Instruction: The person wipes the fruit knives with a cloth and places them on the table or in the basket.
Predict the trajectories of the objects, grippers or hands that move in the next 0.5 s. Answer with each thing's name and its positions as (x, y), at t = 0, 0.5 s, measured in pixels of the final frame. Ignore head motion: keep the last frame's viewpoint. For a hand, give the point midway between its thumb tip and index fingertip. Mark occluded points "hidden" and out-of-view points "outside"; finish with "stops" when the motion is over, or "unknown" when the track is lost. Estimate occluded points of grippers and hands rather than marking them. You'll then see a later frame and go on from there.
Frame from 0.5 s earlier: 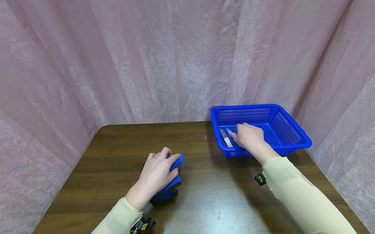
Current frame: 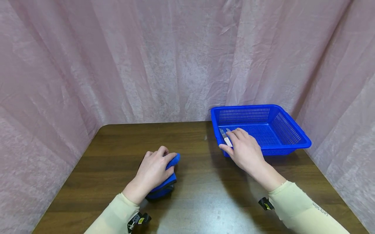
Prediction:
right hand: (222, 139) (216, 152)

